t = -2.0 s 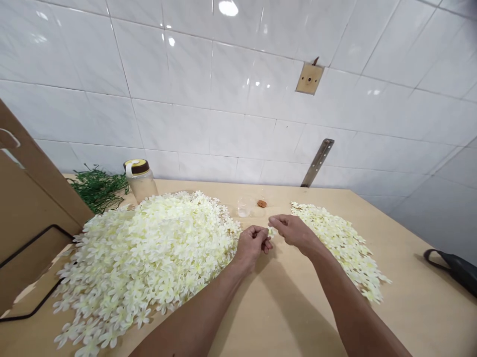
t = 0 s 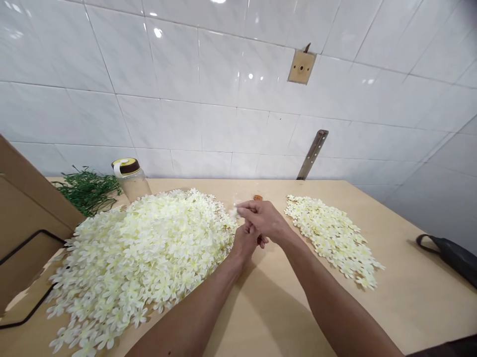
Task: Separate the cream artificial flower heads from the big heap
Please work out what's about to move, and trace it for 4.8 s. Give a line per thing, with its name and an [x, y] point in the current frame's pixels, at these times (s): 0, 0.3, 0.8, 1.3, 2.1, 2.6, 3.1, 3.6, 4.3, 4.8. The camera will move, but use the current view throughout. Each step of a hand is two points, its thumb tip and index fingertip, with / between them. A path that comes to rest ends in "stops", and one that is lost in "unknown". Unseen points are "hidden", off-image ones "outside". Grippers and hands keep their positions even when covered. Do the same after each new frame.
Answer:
left hand: [265, 222]/[264, 234] [263, 220]/[263, 227] [265, 221]/[263, 230] [268, 225]/[265, 231] [266, 223]/[265, 232] [265, 221]/[264, 228] [268, 224]/[266, 233] [266, 222]/[264, 233] [266, 223]/[263, 231] [278, 239]/[274, 246]
right hand: [241, 208]/[243, 215] [263, 211]/[265, 220] [264, 227]/[272, 237] [266, 226]/[274, 239] [264, 204]/[262, 209] [265, 226]/[271, 235] [271, 225]/[275, 240] [271, 210]/[273, 221] [268, 223]/[272, 234] [256, 213]/[255, 211]

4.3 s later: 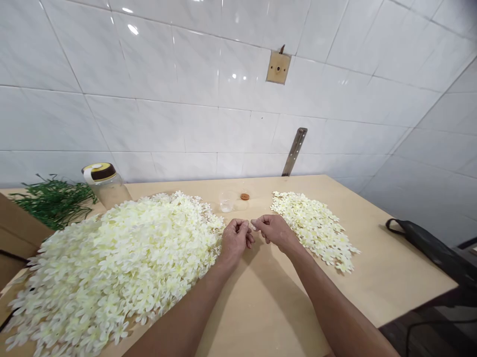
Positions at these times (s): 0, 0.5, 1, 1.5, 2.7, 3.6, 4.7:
small stack of cream flower heads: hidden hidden hidden [301, 214] [268, 236] stops
left hand: [251, 221]/[249, 228] [262, 235]/[259, 242] [261, 236]/[261, 240] [261, 236]/[261, 240] [271, 241]/[268, 230] [267, 233]/[263, 235] [266, 232]/[263, 239]
right hand: [253, 221]/[258, 230] [240, 212]/[240, 209] [293, 231]/[294, 226] [301, 215]/[302, 218] [273, 236]/[270, 249] [265, 239]/[261, 234] [264, 239]/[266, 239]

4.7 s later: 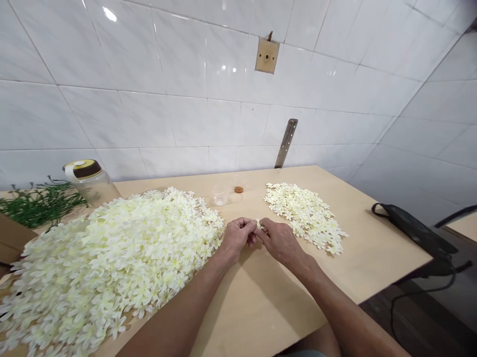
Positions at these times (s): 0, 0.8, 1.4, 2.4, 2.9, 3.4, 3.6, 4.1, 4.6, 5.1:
small stack of cream flower heads: [259, 225] [257, 227] [257, 226] [253, 226] [268, 215] [264, 221] [268, 219] [270, 216] [272, 211] [270, 208]
left hand: [259, 222]/[257, 229] [259, 221]/[256, 230] [257, 220]/[257, 231] [252, 216]/[252, 227] [250, 215]/[252, 222] [252, 216]/[254, 224] stops
right hand: [258, 229]/[260, 229] [261, 228]/[265, 239] [259, 226]/[261, 233] [254, 221]/[258, 231] [260, 217]/[259, 213] [264, 217]/[263, 220] [261, 220]/[264, 226] [263, 216]/[264, 214] [274, 206]/[271, 211] [267, 208]/[271, 216]

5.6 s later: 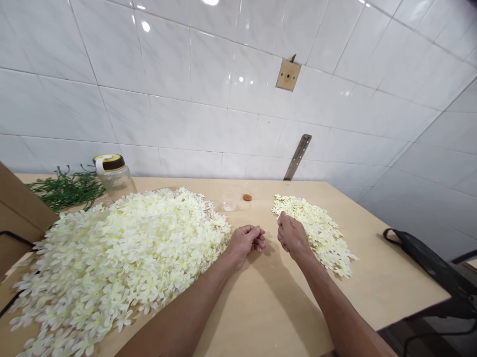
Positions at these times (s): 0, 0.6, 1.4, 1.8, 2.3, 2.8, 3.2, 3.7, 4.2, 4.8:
small stack of cream flower heads: [281, 215] [270, 210] [262, 213] [257, 213] [260, 211] [254, 219] [253, 219] [252, 218] [250, 216] [248, 223]
left hand: [263, 227]/[263, 234] [262, 226]/[262, 235] [260, 224]/[261, 231] [254, 221]/[257, 226] [251, 218]/[252, 222] [252, 215]/[251, 226] [251, 216]/[251, 226] [250, 214]/[250, 227] stops
right hand: [282, 211]/[281, 223] [265, 207]/[268, 217] [263, 204]/[261, 215] [260, 208]/[255, 209] [262, 212]/[259, 209] [254, 223]/[253, 221] [256, 219]/[255, 219] [254, 218]/[248, 219] [252, 220]/[245, 217] [252, 219]/[256, 231]

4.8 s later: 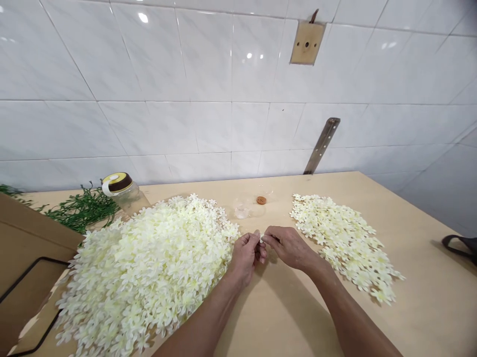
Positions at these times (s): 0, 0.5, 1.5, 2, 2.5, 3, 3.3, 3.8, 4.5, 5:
small stack of cream flower heads: [262, 239] [263, 235] [262, 236] [262, 236] [266, 236] [272, 241] [273, 243] [273, 242] [268, 237] [266, 237]
single cream flower head: hidden hidden hidden hidden hidden [277, 225] [282, 223] [250, 213] hidden hidden
left hand: [262, 231]/[262, 244] [261, 229]/[262, 243] [260, 230]/[263, 244] [263, 233]/[263, 243] [265, 234]/[263, 244] [270, 240]/[270, 249] [271, 241]/[270, 250] [271, 240]/[269, 250] [268, 235]/[268, 246] [266, 233]/[266, 244]
right hand: [266, 235]/[271, 248] [264, 238]/[262, 233] [264, 239]/[262, 234] [266, 234]/[264, 238] [269, 228]/[271, 243] [280, 222]/[285, 234] [285, 219]/[288, 228] [258, 211]/[256, 213] [271, 236]/[270, 238] [270, 234]/[271, 242]

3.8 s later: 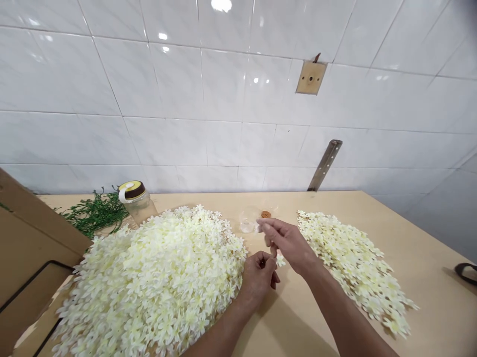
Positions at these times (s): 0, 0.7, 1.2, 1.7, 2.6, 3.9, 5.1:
small stack of cream flower heads: [280, 259] [275, 253] [273, 253] [276, 253] [285, 266] [282, 265] [268, 250]
left hand: [277, 256]/[275, 267] [276, 251]/[275, 262] [273, 248]/[273, 261] [275, 251]/[274, 261] [280, 262]/[280, 269] [278, 262]/[277, 270] [271, 247]/[270, 255]
right hand: [267, 225]/[263, 227] [279, 252]/[277, 254] [277, 250]/[278, 258] [282, 246]/[286, 260] [276, 222]/[275, 220] [248, 227]/[250, 231] [272, 249]/[269, 249]

